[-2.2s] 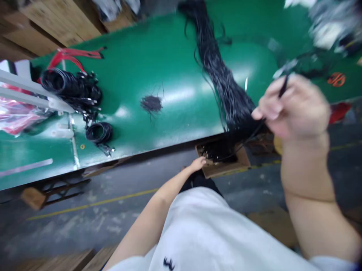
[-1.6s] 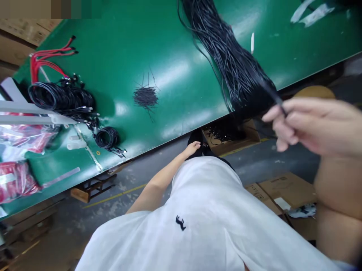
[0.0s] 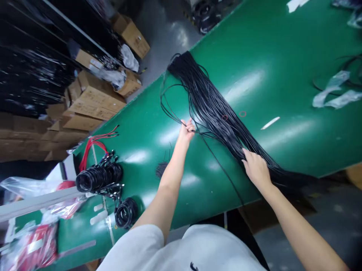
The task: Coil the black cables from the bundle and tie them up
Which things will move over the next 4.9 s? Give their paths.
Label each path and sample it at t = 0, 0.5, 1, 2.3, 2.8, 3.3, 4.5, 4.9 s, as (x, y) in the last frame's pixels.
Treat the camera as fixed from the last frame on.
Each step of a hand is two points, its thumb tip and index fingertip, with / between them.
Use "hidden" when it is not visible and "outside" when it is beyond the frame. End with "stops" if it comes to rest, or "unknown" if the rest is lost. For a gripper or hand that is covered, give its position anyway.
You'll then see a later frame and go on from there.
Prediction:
black USB cable: (191, 128) (191, 148) (224, 153) outside outside hidden (208, 270) outside
left hand: (183, 122)/(190, 122) (190, 151)/(192, 148) (227, 212)/(228, 209) outside outside unknown
right hand: (243, 162)/(243, 151) (253, 168)/(250, 166) (229, 163)/(229, 158) unknown

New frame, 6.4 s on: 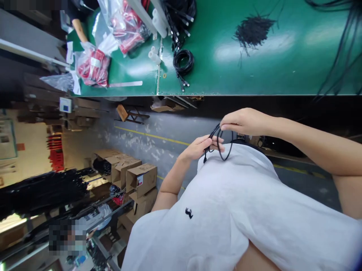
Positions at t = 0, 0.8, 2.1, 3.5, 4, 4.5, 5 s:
black USB cable: (221, 142) (193, 133) (210, 104) (224, 126) outside outside outside
left hand: (214, 138)/(221, 139) (185, 123)/(190, 122) (203, 86)/(211, 80) unknown
right hand: (222, 128)/(222, 131) (248, 152)/(244, 153) (277, 109)/(278, 112) outside unknown

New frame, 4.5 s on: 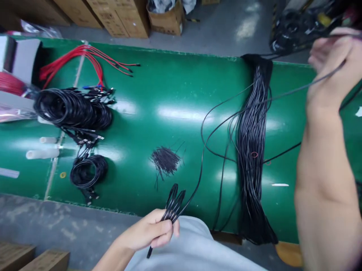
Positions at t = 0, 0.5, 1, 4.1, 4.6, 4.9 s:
black USB cable: (174, 205) (218, 130) (223, 125) outside outside outside
left hand: (172, 225)/(175, 240) (226, 114)/(229, 117) (236, 113)/(234, 121) outside outside outside
right hand: (330, 52)/(308, 49) (234, 129)/(225, 127) (251, 75)/(259, 59) unknown

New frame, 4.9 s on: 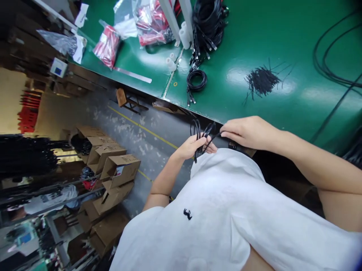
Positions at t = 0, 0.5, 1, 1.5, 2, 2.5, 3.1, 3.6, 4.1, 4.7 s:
black USB cable: (202, 137) (198, 135) (205, 141) (182, 135) (185, 138) (207, 140) (229, 151) (215, 126) (222, 146) (200, 143)
left hand: (207, 137)/(210, 141) (178, 126)/(185, 130) (210, 143)/(213, 146) (155, 130)/(166, 129) (175, 131)/(181, 123) (223, 147)/(225, 149) (229, 160)/(231, 163) (217, 137)/(220, 141) (221, 149)/(221, 156) (175, 143)/(184, 157)
right hand: (222, 136)/(221, 138) (243, 116)/(242, 122) (221, 140)/(222, 142) (247, 135)/(248, 138) (273, 120)/(274, 110) (235, 151)/(236, 153) (227, 147)/(221, 140) (213, 126)/(220, 134) (225, 139)/(219, 135) (212, 134)/(215, 129)

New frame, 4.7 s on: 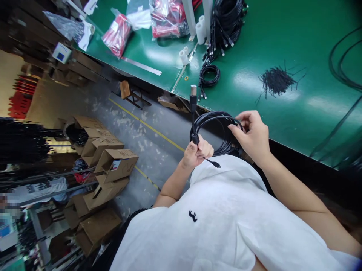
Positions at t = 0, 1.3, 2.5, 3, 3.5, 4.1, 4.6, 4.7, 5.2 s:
black USB cable: (218, 133) (229, 119) (231, 107) (234, 127) (215, 130) (224, 135) (223, 122) (229, 129) (228, 113)
left hand: (190, 132)/(197, 149) (233, 137)/(227, 146) (235, 105)/(239, 116) (233, 121)/(232, 125) (227, 132)/(228, 131) (235, 129)/(230, 134) (233, 124)/(232, 114) (232, 123)/(229, 110) (231, 117)/(228, 113)
right hand: (231, 124)/(234, 120) (240, 105)/(243, 105) (266, 123)/(264, 124) (234, 123)/(234, 126) (227, 131)/(224, 133) (231, 135)/(231, 133) (233, 125)/(229, 126) (231, 121)/(228, 121) (233, 117)/(231, 119)

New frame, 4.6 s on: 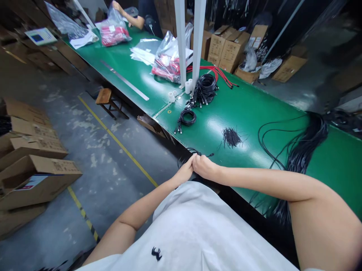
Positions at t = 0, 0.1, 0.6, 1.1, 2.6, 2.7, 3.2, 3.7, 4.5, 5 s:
black USB cable: (189, 160) (193, 167) (196, 152) (198, 153) (211, 160) (213, 155) (213, 150) (214, 146) (196, 135) (192, 131)
left hand: (197, 164)/(198, 155) (196, 162)/(197, 150) (197, 156)/(196, 152) (198, 156)/(199, 145) (201, 148)/(208, 152) (201, 148)/(206, 151) (199, 142)/(207, 144) (201, 137)/(208, 140) (191, 129)/(194, 132) (189, 124)/(188, 128)
right hand: (197, 165)/(194, 164) (196, 160)/(194, 159) (199, 157)/(197, 157) (200, 152)/(200, 152) (218, 152)/(219, 153) (221, 148)/(222, 152) (218, 147)/(218, 152) (221, 143)/(219, 145) (202, 124)/(201, 127) (194, 127)/(194, 126)

